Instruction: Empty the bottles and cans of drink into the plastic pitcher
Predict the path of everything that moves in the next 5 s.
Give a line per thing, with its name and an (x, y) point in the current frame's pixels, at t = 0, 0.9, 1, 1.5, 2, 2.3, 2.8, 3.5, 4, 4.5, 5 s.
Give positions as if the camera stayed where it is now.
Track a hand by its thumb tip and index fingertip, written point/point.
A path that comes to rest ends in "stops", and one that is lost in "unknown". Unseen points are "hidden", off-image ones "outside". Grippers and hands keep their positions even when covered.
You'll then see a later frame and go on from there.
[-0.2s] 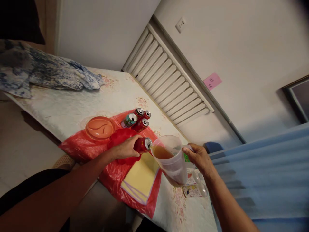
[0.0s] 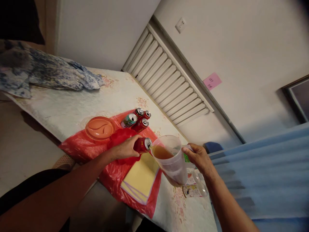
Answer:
clear plastic pitcher: (170, 160) (170, 161) (170, 161) (170, 161) (170, 161) (170, 161) (170, 161) (170, 161) (169, 161) (168, 162) (166, 150)
right hand: (181, 148)/(187, 156) (181, 147)/(187, 155) (181, 147)/(187, 155) (180, 148)/(187, 155) (180, 148)/(186, 156) (180, 148)/(186, 155) (179, 148)/(186, 156) (179, 148)/(186, 156) (179, 148)/(186, 156) (180, 149)/(187, 158) (193, 141)/(192, 154)

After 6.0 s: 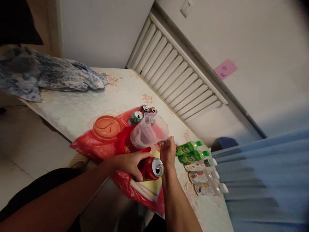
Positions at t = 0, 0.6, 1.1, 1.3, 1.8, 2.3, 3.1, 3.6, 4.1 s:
red drink can: (152, 168) (158, 168) (161, 171) (162, 173) (181, 184) (203, 207) (214, 204) (213, 201) (203, 193)
left hand: (141, 181)/(155, 162) (149, 180)/(160, 164) (150, 180)/(161, 167) (153, 181)/(165, 170) (160, 172)/(161, 167) (156, 172)/(156, 172) (154, 170)/(154, 167) stops
right hand: (173, 136)/(167, 142) (158, 183)/(164, 165) (154, 180)/(162, 164) (156, 181)/(163, 164) (180, 189)/(185, 178) (204, 210)/(207, 202) (214, 203)/(219, 203) (212, 201)/(217, 199) (199, 191)/(203, 187)

